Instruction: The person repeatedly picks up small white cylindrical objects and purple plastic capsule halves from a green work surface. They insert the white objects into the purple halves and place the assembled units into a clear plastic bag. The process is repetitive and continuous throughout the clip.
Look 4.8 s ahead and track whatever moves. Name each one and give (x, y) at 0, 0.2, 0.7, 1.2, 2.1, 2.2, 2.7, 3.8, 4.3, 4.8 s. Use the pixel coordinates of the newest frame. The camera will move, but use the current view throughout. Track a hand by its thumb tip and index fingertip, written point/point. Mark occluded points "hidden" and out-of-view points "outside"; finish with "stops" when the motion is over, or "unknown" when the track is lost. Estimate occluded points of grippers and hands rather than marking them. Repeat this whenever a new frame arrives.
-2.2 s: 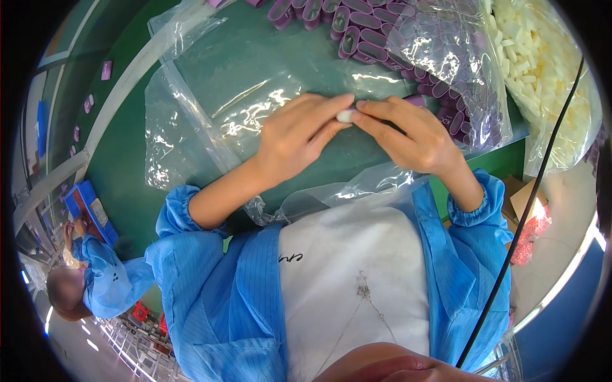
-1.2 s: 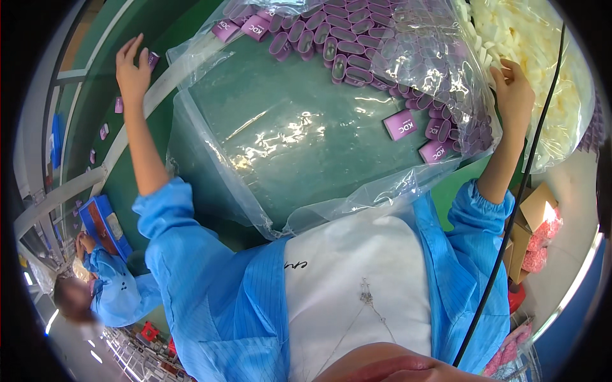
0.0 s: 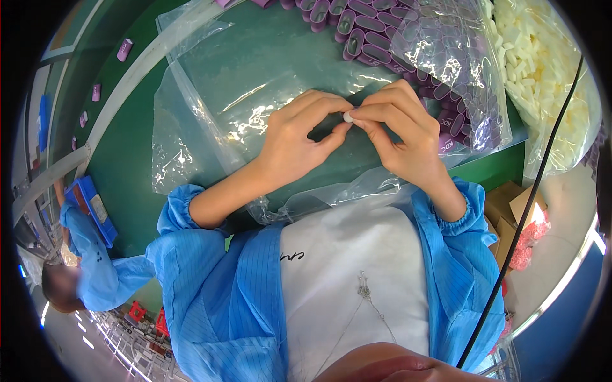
purple plastic sleeve: hidden hidden (355, 111) (344, 113) outside (153, 7) stops
purple plastic sleeve: hidden hidden hidden hidden (441, 160) (441, 160) hidden (371, 105) (384, 95) (386, 107)
left hand: (343, 123)/(349, 108) (342, 122)/(348, 107) (343, 126)/(352, 110) (340, 125)/(349, 116) (131, 16)/(131, 12) (129, 11)/(127, 7) (443, 165)/(466, 158) (375, 110)/(380, 90) (376, 112)/(380, 92) (380, 115)/(386, 95)
right hand: (361, 122)/(355, 111) (369, 124)/(360, 112) (378, 128)/(370, 112) (381, 133)/(375, 118) (548, 96)/(546, 92) (532, 86)/(532, 87) (518, 62)/(521, 68) (386, 108)/(385, 98) (398, 114)/(394, 98) (399, 121)/(386, 102)

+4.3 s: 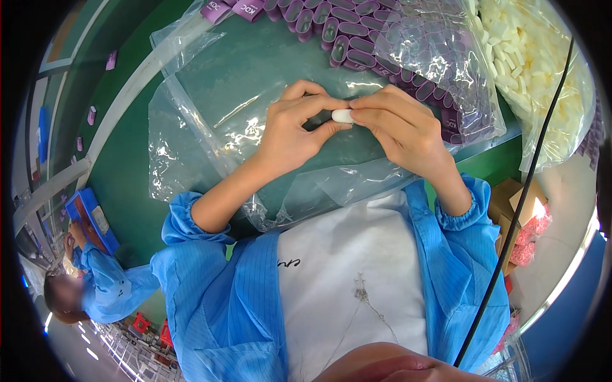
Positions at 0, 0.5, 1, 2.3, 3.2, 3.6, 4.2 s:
purple plastic sleeve: (346, 109) (348, 121) (358, 117) (138, 34) stops
purple plastic sleeve: (214, 11) (214, 11) (214, 11) (224, 8) (351, 109) (367, 99) (361, 112)
white oval insert: hidden hidden hidden (479, 60) (354, 110) (358, 111) (352, 112)
left hand: (343, 125)/(345, 104) (348, 127)/(352, 107) (348, 125)/(355, 108) (231, 9)/(213, 18) (354, 120)/(356, 100) stops
right hand: (363, 127)/(355, 113) (368, 133)/(349, 116) (365, 134)/(350, 116) (477, 68)/(485, 65) (368, 122)/(361, 108) (377, 118)/(373, 104) (375, 129)/(365, 108)

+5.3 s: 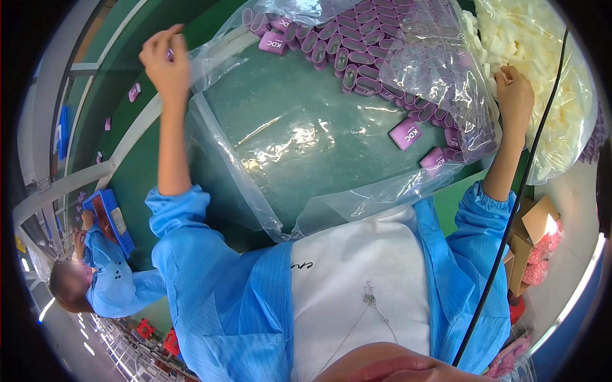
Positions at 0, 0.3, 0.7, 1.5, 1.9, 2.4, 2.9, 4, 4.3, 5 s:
purple plastic sleeve: (273, 42) (273, 46) (334, 120) (350, 133) (357, 140) (354, 128) hidden (154, 78) stops
white oval insert: hidden hidden (368, 123) (352, 133) (359, 134) (359, 137) hidden hidden hidden hidden
purple plastic sleeve: (405, 133) (405, 133) (405, 133) (405, 133) (405, 133) (405, 133) (405, 133) (405, 133) (412, 133) (378, 135)
left hand: (182, 41)/(181, 30) (272, 52)/(274, 31) (335, 128)/(325, 105) (363, 141)/(355, 130) (360, 142)/(354, 129) (363, 143)/(354, 130) (363, 149)/(356, 135) (384, 126)/(380, 109) (414, 144)/(413, 122) (386, 146)/(384, 129)
right hand: (499, 70)/(504, 66) (490, 78)/(493, 68) (378, 130)/(379, 119) (365, 143)/(358, 130) (374, 140)/(373, 124) (370, 144)/(366, 132) (367, 158)/(353, 140) (496, 74)/(500, 68) (492, 70)/(495, 62) (396, 148)/(398, 139)

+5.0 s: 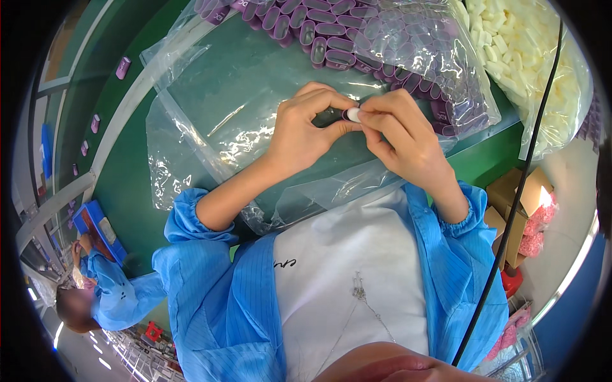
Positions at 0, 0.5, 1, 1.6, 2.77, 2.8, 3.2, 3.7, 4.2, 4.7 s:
purple plastic sleeve: (346, 115) (353, 121) (356, 114) hidden (107, 85) stops
purple plastic sleeve: hidden hidden hidden hidden (336, 47) (337, 49) (343, 100) (340, 94) (346, 97) (353, 95)
white oval insert: hidden hidden hidden hidden (453, 40) (444, 45) (347, 109) (340, 104) (345, 105) (353, 106)
left hand: (356, 126)/(353, 107) (358, 128)/(353, 110) (360, 132)/(355, 113) (352, 130)/(354, 113) (330, 70)/(321, 58) (330, 71)/(322, 61) (341, 112)/(339, 79) (341, 114)/(341, 82) (343, 114)/(342, 98) (345, 116)/(348, 100)
right hand: (367, 127)/(367, 117) (366, 126)/(363, 111) (376, 132)/(366, 115) (369, 138)/(358, 120) (457, 47)/(462, 33) (445, 54)/(450, 39) (365, 122)/(356, 102) (357, 119)/(347, 98) (354, 114)/(355, 101) (364, 117)/(363, 104)

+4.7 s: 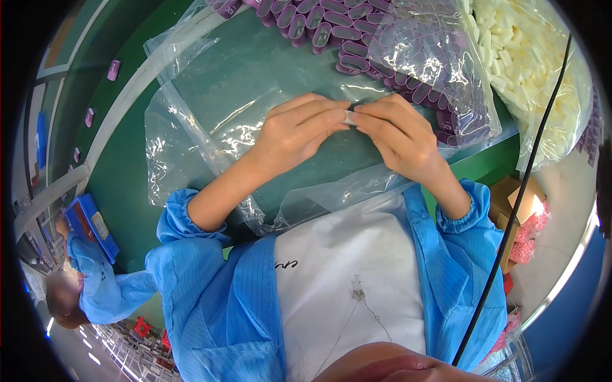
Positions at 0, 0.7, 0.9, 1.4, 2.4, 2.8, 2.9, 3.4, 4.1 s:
purple plastic sleeve: (350, 109) (367, 114) (371, 113) (292, 64) (139, 17) (107, 78) stops
purple plastic sleeve: hidden hidden hidden hidden hidden outside (236, 1) (334, 110) (337, 128)
white oval insert: hidden hidden hidden hidden hidden hidden (460, 58) (366, 106) (338, 117)
left hand: (341, 126)/(344, 112) (343, 131)/(350, 123) (348, 126)/(351, 116) (353, 116)/(354, 106) (160, 12)/(164, 2) (247, 7)/(228, 0) (249, 14)/(235, 7) (338, 116)/(338, 88) (339, 123)/(342, 108)
right hand: (360, 128)/(360, 116) (377, 141)/(370, 123) (376, 131)/(368, 118) (363, 116)/(361, 108) (493, 57)/(494, 56) (482, 52)/(487, 59) (457, 65)/(464, 63) (363, 118)/(366, 100) (349, 127)/(343, 116)

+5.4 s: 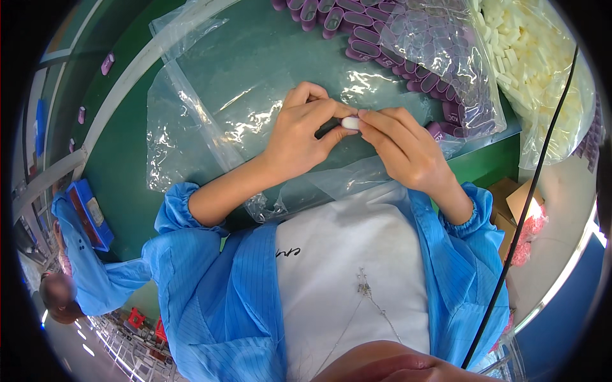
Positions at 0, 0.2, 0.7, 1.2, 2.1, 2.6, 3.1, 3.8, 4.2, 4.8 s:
purple plastic sleeve: (352, 117) (354, 116) (383, 119) outside outside stops
purple plastic sleeve: hidden hidden hidden hidden (316, 58) (346, 105) (352, 104) (354, 106) (338, 86) (304, 48)
white oval insert: hidden hidden hidden hidden (439, 72) (361, 103) (360, 105) (363, 108) (344, 84) (302, 40)
left hand: (347, 130)/(350, 113) (342, 130)/(347, 116) (329, 113)/(332, 96) outside (320, 71)/(324, 38) (354, 113)/(360, 95) (359, 114)/(361, 96) (358, 117)/(363, 96) (352, 116)/(370, 91) (294, 58)/(291, 33)
right hand: (374, 142)/(368, 121) (373, 144)/(367, 124) (380, 131)/(381, 109) (480, 37)/(487, 37) (435, 81)/(443, 64) (372, 112)/(373, 99) (383, 120)/(377, 102) (386, 126)/(380, 104) (378, 128)/(374, 107) (414, 105)/(418, 89)

